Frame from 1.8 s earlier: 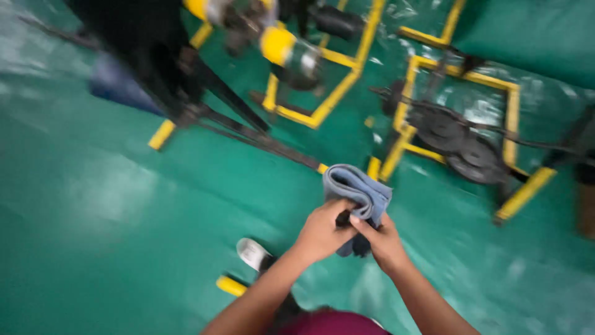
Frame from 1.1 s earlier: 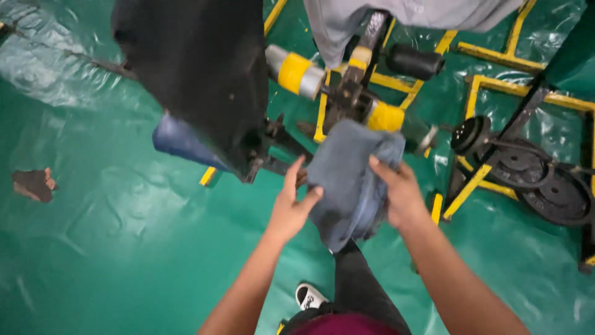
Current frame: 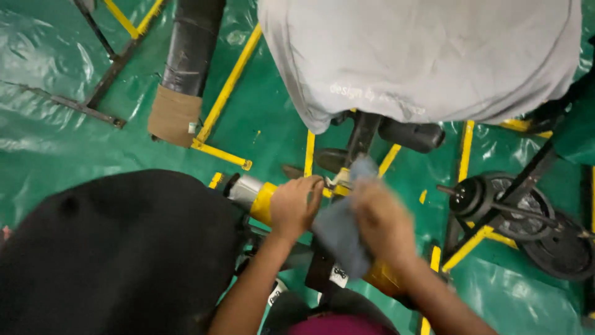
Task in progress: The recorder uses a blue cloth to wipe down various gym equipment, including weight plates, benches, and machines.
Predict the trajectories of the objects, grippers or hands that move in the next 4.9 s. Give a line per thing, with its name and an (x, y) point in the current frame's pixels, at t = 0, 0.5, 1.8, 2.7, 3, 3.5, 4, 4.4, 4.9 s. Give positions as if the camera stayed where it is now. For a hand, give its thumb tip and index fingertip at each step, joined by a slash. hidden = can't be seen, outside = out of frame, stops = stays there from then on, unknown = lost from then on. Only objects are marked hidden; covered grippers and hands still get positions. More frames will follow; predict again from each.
folded blue cloth: (348, 221) (352, 219) (367, 199) (333, 229) (327, 287) (322, 258) (407, 284) (357, 250) (335, 261)
left hand: (322, 184)/(319, 180) (318, 185)/(316, 176) (323, 187)/(317, 167) (305, 265)/(291, 230) (304, 280)/(295, 241) (284, 285)/(282, 257) (337, 281)/(342, 256) (319, 307)/(293, 279) (279, 321)/(259, 291)
right hand: (357, 206)/(357, 189) (347, 210)/(345, 200) (359, 193)/(350, 163) (326, 252)/(326, 229) (337, 309)/(345, 275) (314, 291)/(312, 268) (393, 319)/(386, 301) (351, 283)/(348, 261) (324, 275)/(326, 255)

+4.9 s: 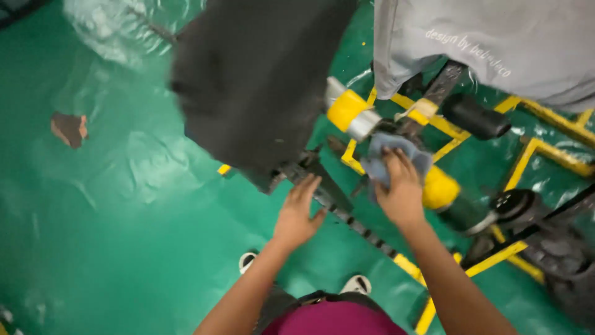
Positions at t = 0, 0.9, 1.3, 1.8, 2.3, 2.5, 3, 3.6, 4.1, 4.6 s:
folded blue cloth: (395, 163) (319, 180) (306, 149) (247, 146) (184, 84) (258, 119) (187, 40) (182, 61) (244, 90) (268, 115)
left hand: (322, 212)/(316, 178) (255, 169)/(191, 112) (252, 171)/(196, 113) (204, 164)/(216, 133) (162, 101)/(160, 45) (198, 122)/(213, 81) (165, 32)/(139, 1) (148, 10)/outside (225, 66)/(230, 53) (255, 90)/(264, 81)
right hand: (379, 176)/(390, 153) (305, 189)/(322, 163) (284, 179)/(306, 157) (216, 162)/(222, 140) (172, 112)/(162, 83) (235, 128)/(247, 106) (188, 86)/(175, 66) (186, 60)/(180, 54) (239, 100)/(244, 89) (263, 117)/(271, 113)

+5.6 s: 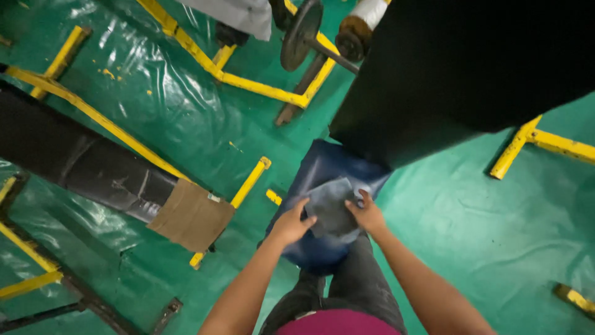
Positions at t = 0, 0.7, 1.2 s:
left hand: (313, 221)/(305, 197) (318, 205)/(317, 189) (305, 226)/(299, 200)
right hand: (344, 204)/(356, 188) (346, 212)/(345, 189) (355, 228)/(367, 208)

